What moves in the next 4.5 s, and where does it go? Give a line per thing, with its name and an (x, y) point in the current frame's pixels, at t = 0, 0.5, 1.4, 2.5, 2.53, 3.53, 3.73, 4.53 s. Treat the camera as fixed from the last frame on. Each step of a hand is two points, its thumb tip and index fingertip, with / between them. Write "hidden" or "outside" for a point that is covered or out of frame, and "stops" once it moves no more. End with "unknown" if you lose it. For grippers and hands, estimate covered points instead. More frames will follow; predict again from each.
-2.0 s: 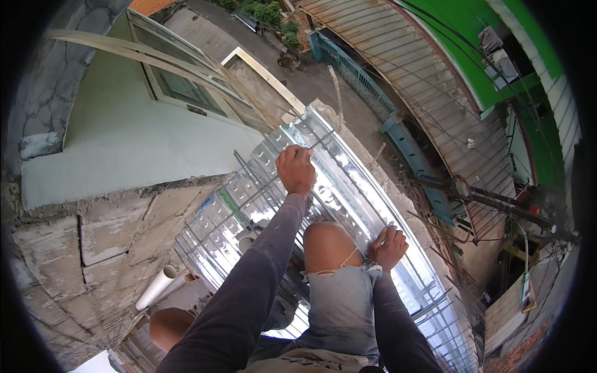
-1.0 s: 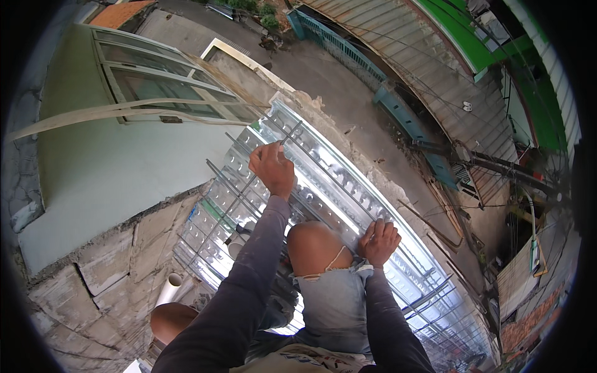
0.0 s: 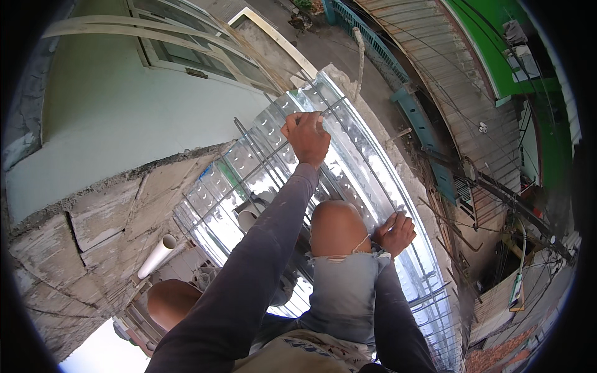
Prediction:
left hand: (320, 123)/(321, 114) (292, 140)/(285, 124) (268, 161)/(269, 160) (316, 181)/(293, 155) (317, 181)/(294, 155) (306, 157)/(278, 139) (307, 158)/(280, 141) (312, 165)/(287, 147)
right hand: (395, 216)/(399, 212) (399, 210)/(402, 209) (402, 208)/(404, 210) (384, 209)/(388, 208) (384, 209)/(388, 208) (403, 217)/(405, 221) (407, 221)/(409, 225) (415, 226)/(419, 231)

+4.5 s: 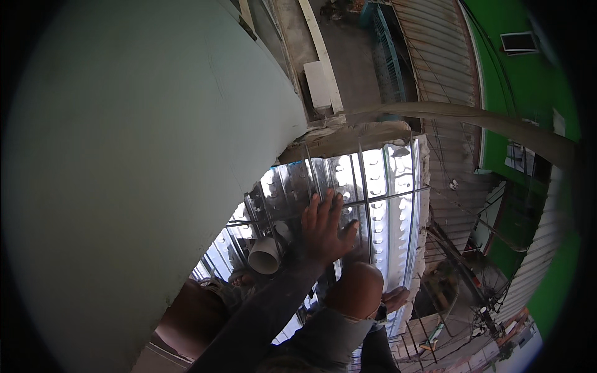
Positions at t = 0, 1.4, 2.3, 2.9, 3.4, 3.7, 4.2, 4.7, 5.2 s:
left hand: (355, 225)/(340, 197) (355, 224)/(340, 195) (353, 212)/(340, 186) (347, 208)/(334, 184) (346, 206)/(333, 182) (344, 207)/(331, 183) (345, 206)/(331, 181) (343, 210)/(334, 177) (186, 274)/(175, 251)
right hand: (400, 287)/(400, 290) (397, 286)/(401, 288) (394, 281)/(402, 279) (392, 282)/(398, 282) (391, 282)/(398, 280) (390, 281)/(398, 277) (391, 281)/(399, 278) (394, 280)/(401, 276) (393, 276)/(399, 272)

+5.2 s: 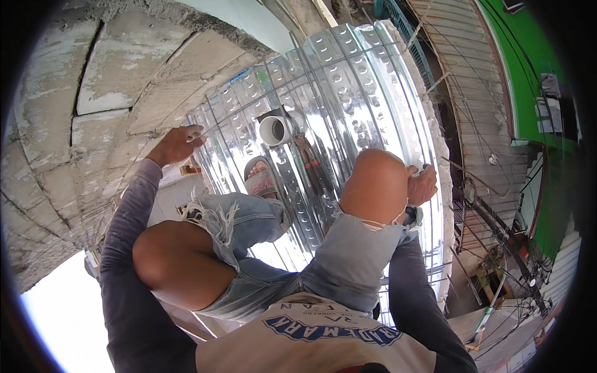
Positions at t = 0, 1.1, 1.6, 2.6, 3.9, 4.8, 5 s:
left hand: (203, 141)/(199, 129) (278, 124)/(290, 109) (284, 119)/(296, 103) (300, 104)/(304, 88) (299, 103)/(303, 90) (281, 116)/(286, 101) (282, 105)/(287, 91)
right hand: (418, 170)/(425, 166) (408, 227)/(432, 223) (411, 242)/(433, 238) (360, 300)/(359, 299) (365, 303)/(363, 305) (370, 294)/(375, 292) (362, 292)/(368, 290)

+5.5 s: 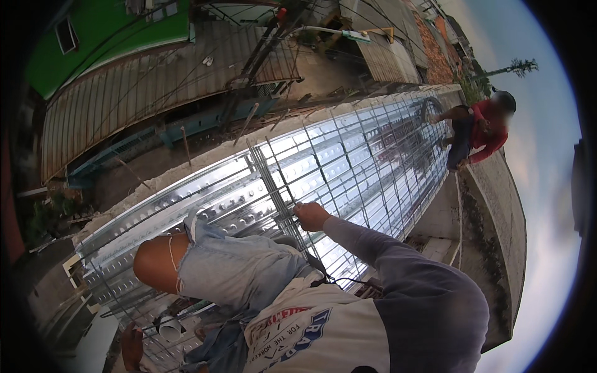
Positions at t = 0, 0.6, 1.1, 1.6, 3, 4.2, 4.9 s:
thin strand of tie wire: hidden hidden hidden hidden (214, 204) (157, 229) (127, 230)
left hand: (140, 331)/(133, 323) (138, 329)/(134, 324) (124, 333)/(116, 324) (138, 348)/(129, 340) (224, 202)/(212, 202) (158, 224)/(176, 224) (103, 217)/(117, 213)
right hand: (305, 222)/(300, 213) (304, 221)/(300, 214) (302, 218)/(306, 210) (303, 211)/(308, 202) (214, 202)/(214, 201) (175, 208)/(181, 161) (298, 213)/(302, 211)

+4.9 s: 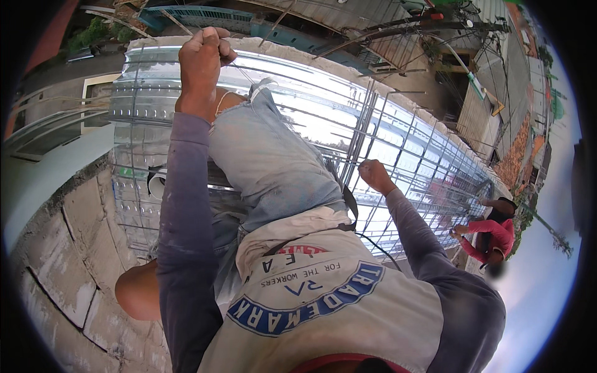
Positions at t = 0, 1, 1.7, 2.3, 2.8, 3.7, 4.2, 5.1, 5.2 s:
bundle of dark tie wire: (332, 172) (356, 206) (405, 186) (363, 179) stops
thin strand of tie wire: (227, 58) (255, 48) (73, 82) (109, 77) (156, 123) (183, 152) (183, 139) (212, 100) (212, 97)
left hand: (216, 26)/(230, 35) (250, 15)/(266, 27) (60, 75)/(64, 68) (79, 66)/(94, 60) (91, 111)/(103, 99) (86, 165)/(86, 157) (86, 153)/(89, 140) (103, 135)/(110, 124) (103, 139)/(110, 129)
right hand: (358, 169)/(360, 170) (363, 202)/(356, 217) (405, 165)/(406, 186) (363, 57)/(341, 64) (221, 141)/(218, 138) (359, 140)/(354, 141) (337, 137)/(340, 142) (438, 72)/(437, 65) (427, 75)/(426, 67)

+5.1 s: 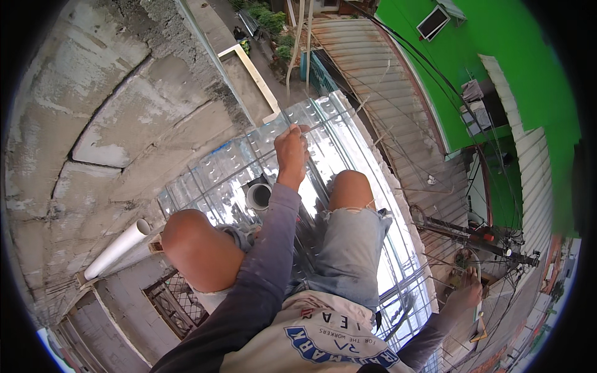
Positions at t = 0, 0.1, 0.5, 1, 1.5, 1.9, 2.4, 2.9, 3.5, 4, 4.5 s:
thin strand of tie wire: (375, 200) (374, 198) (364, 208) (339, 182) (351, 183) (321, 197) (327, 216) (348, 208) (350, 208) (349, 218) (345, 210)
left hand: (299, 126)/(309, 128) (293, 126)/(304, 129) (298, 126)/(310, 128) (323, 117)/(335, 121) (343, 133)/(345, 127) (289, 122)/(295, 117) (278, 129)/(284, 124) (278, 131)/(285, 126) (264, 130)/(270, 126) (293, 132)/(295, 130) (313, 140)/(316, 140)
right hand: (476, 276)/(478, 273) (469, 276)/(470, 271) (430, 279)/(434, 281) (351, 227)/(354, 209) (357, 224)/(352, 222) (357, 259)/(348, 268) (375, 276)/(371, 276) (404, 286)/(402, 283) (431, 295)/(428, 293) (396, 291)/(396, 286) (387, 276)/(381, 273)

